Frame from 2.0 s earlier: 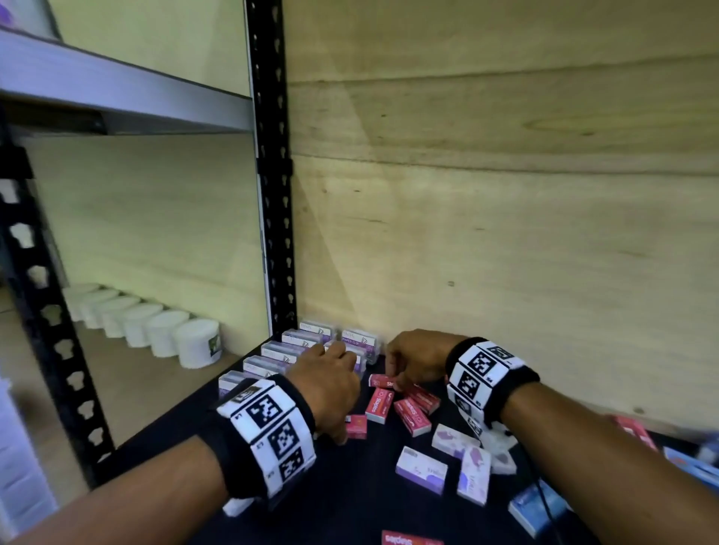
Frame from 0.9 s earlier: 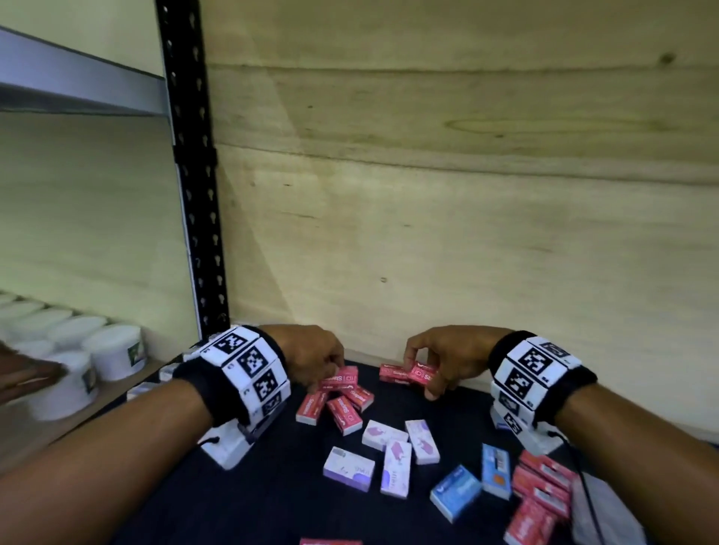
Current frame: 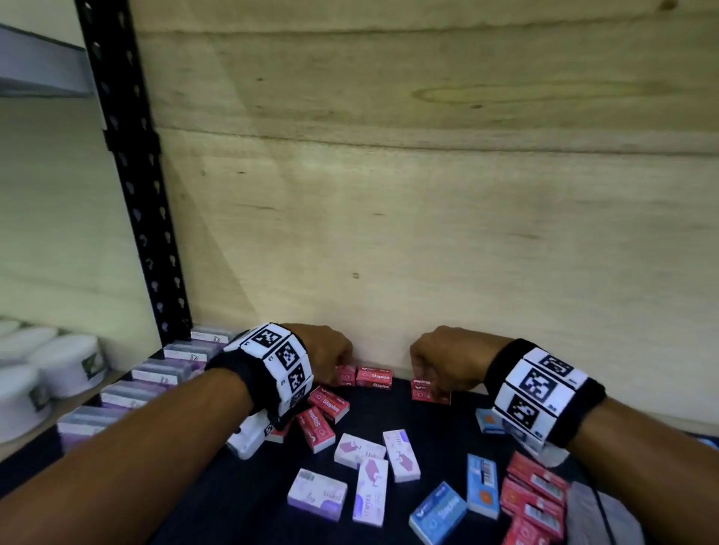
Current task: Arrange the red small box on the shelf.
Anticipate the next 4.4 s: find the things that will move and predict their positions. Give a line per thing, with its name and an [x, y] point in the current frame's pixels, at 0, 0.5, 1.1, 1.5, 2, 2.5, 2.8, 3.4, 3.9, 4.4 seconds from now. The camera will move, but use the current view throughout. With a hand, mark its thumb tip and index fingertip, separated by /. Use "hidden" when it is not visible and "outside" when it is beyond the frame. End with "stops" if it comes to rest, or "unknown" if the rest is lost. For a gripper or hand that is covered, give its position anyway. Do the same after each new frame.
small red staples box: [344, 375] [302, 348] [285, 354] [354, 355] [362, 369] [368, 373] stops
small red staples box: [374, 378] [367, 375] [358, 378] [407, 354] [408, 371] [403, 375] [403, 375] [410, 377] stops
left hand: [339, 379]/[344, 364] [294, 348]/[327, 339] [284, 350]/[300, 341] [346, 354]/[352, 340] [353, 367]/[352, 355] [358, 369]/[362, 358] [359, 371]/[359, 355] [309, 395]/[326, 384] [314, 402]/[331, 386] [324, 401]/[338, 383]
right hand: [436, 386]/[418, 374] [378, 382]/[372, 360] [370, 395]/[364, 370] [413, 367]/[414, 350] [424, 367]/[422, 366] [414, 371]/[408, 364] [416, 363]/[417, 368] [450, 399]/[454, 400] [443, 395]/[445, 391] [444, 396]/[447, 395]

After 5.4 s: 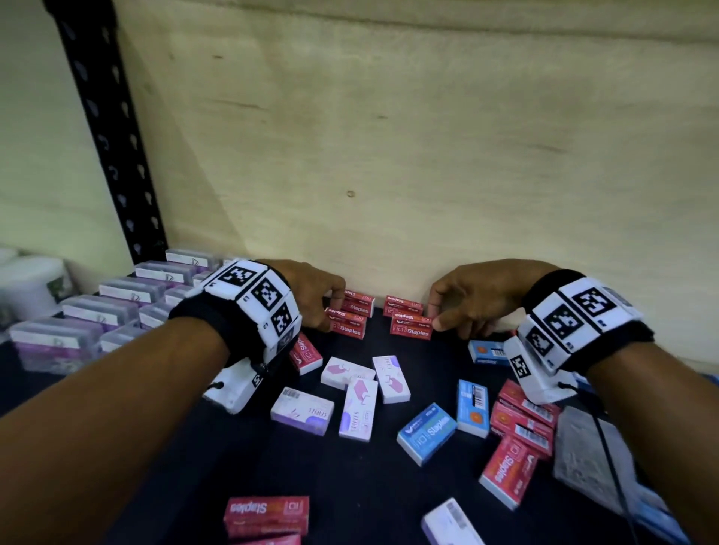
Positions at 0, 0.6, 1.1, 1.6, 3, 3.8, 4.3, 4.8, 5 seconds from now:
small red staples box: [304, 353] [304, 353] [304, 353] [304, 353] [426, 344] [421, 354] [407, 345] [400, 336] [400, 338]
small red staples box: [263, 347] [263, 347] [263, 347] [263, 347] [263, 344] [317, 327] [331, 334] [344, 327] [347, 330]
left hand: [336, 323]/[337, 305] [339, 315]/[339, 295] [335, 322]/[335, 289] [266, 298]/[276, 278] [263, 331]/[300, 319] [301, 322]/[312, 309] [314, 337]/[317, 319] [334, 327]/[335, 310] [334, 332]/[337, 310]
right hand: [431, 327]/[434, 323] [420, 326]/[429, 327] [425, 332]/[442, 329] [412, 324]/[447, 327] [421, 335]/[424, 332] [424, 357]/[440, 353] [448, 354]/[432, 348] [421, 336]/[424, 339] [418, 339]/[424, 340]

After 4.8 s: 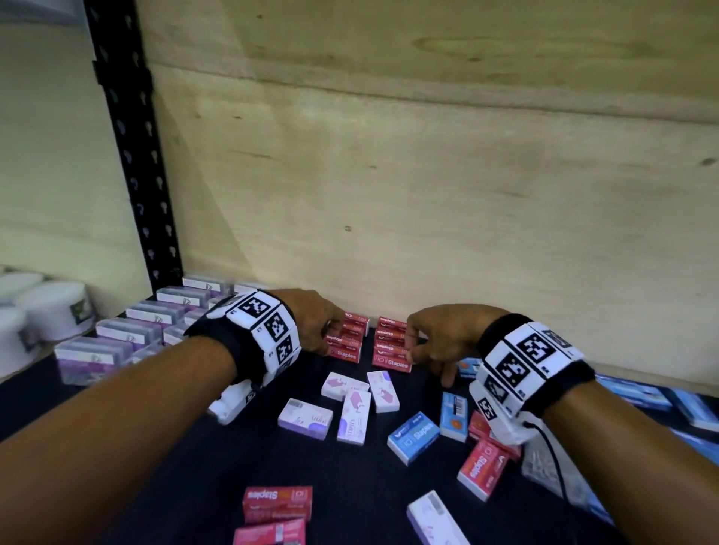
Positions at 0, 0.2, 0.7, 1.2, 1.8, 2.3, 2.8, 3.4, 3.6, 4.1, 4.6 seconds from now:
small red staples box: [277, 502] [277, 502] [277, 502] [277, 502] [277, 502] [277, 502] [279, 509] [283, 471] [292, 415] [301, 365] [315, 368]
small red staples box: [490, 436] [490, 436] [490, 436] [490, 436] [490, 436] [490, 436] [492, 437] [488, 440] [492, 425] [439, 365] [420, 367]
left hand: [334, 349]/[335, 334] [334, 353]/[337, 334] [335, 351]/[336, 328] [335, 360]/[322, 336] [337, 354]/[318, 329] [312, 384]/[297, 371] [286, 518]/[287, 476] [292, 460]/[295, 458] [298, 404]/[301, 407] [302, 355]/[304, 356] [316, 360]/[324, 353]
right hand: [410, 357]/[414, 360] [408, 360]/[414, 361] [404, 359]/[408, 357] [402, 369]/[412, 360] [416, 387]/[423, 383] [461, 383]/[447, 380] [519, 452]/[497, 421] [508, 457]/[520, 435] [519, 441]/[526, 426] [441, 352]/[462, 379] [419, 344]/[423, 354]

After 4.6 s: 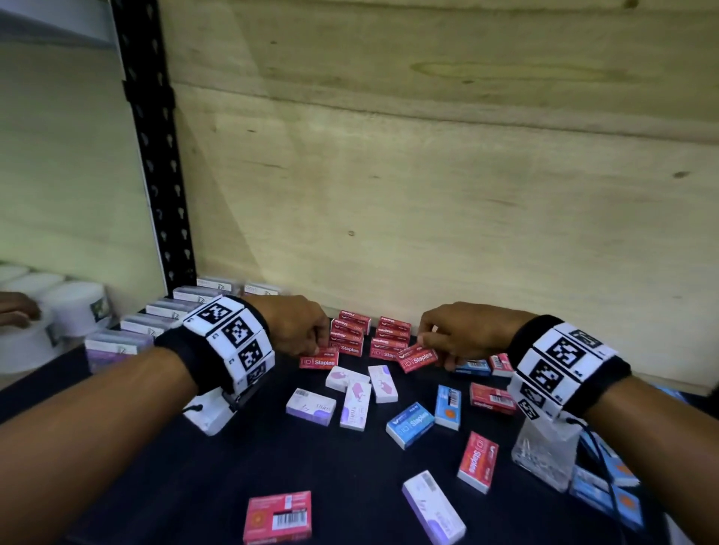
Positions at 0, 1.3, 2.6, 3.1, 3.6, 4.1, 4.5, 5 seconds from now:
small red staples box: [319, 358] [335, 357] [349, 356] [356, 353] stops
small red staples box: [417, 358] [405, 368] [383, 359] stops
small white and purple box: [346, 380] [346, 380] [346, 380] [346, 380] [347, 381] [339, 385] [312, 384] [300, 371]
small white and purple box: [383, 383] [383, 383] [383, 383] [383, 383] [381, 384] [384, 390] [396, 391] [407, 386]
left hand: [319, 350]/[327, 345] [322, 350]/[319, 343] [332, 351]/[329, 330] [332, 380]/[342, 364] [337, 390]/[345, 363] [331, 393]/[337, 369] [299, 391]/[306, 372] [291, 372]/[295, 352]
right hand: [415, 336]/[420, 346] [417, 367]/[419, 371] [397, 368]/[406, 355] [397, 399]/[377, 366] [391, 402]/[371, 361] [394, 410]/[378, 369] [404, 412]/[396, 375] [415, 409]/[408, 377]

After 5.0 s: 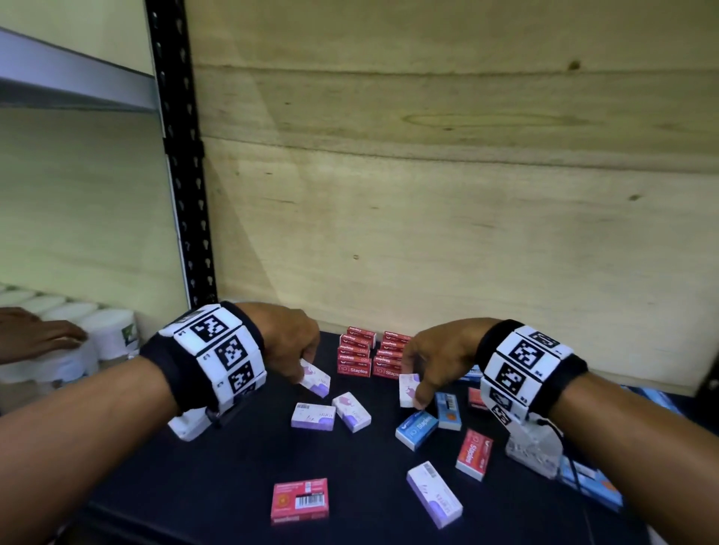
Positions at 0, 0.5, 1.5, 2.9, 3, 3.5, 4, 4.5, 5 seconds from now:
small white and purple box: [313, 378] [467, 369] [633, 455] hidden hidden hidden hidden outside outside
small white and purple box: [409, 390] [593, 371] [713, 457] hidden hidden hidden hidden [716, 457] [716, 457]
small white and purple box: [313, 416] [313, 416] hidden [313, 416] [315, 417] [315, 410] [339, 399] [593, 405] [656, 456]
small white and purple box: [352, 411] [352, 411] hidden [346, 412] [345, 410] [347, 409] [411, 382] outside outside
left hand: [306, 378]/[309, 361] [462, 368]/[460, 354] [636, 458]/[617, 438] [300, 431]/[302, 407] [302, 429]/[305, 406] [304, 422]/[302, 400] [329, 407]/[326, 388] [589, 415]/[578, 384] outside/[695, 457]
right hand: [416, 409]/[409, 382] [602, 392]/[602, 376] outside/[712, 441] [369, 431]/[337, 392] [369, 431]/[343, 398] [366, 430]/[350, 396] [422, 406]/[413, 367] outside outside

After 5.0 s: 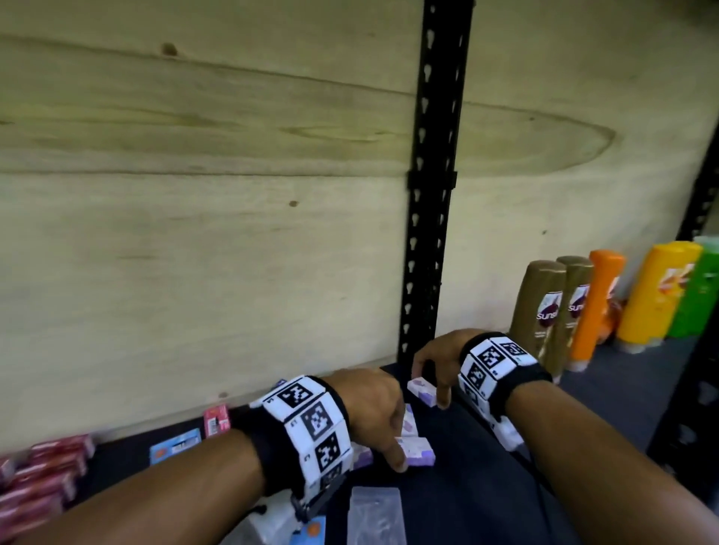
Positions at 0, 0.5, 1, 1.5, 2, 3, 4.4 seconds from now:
small red staples box: [194, 483] [194, 483] [194, 483] [197, 483] [199, 480] outside outside
small red staples box: [217, 421] [217, 421] [217, 421] [217, 421] [212, 426] [56, 492] outside
left hand: [405, 466]/[386, 438] [403, 472]/[390, 443] [237, 422]/[227, 404] [182, 495]/[175, 470] [179, 504]/[177, 472] outside outside
right hand: [445, 405]/[420, 380] [446, 412]/[414, 378] [367, 400]/[340, 370] [240, 424]/[222, 398] [224, 444]/[216, 413] [15, 478]/[86, 490] outside/[12, 542]

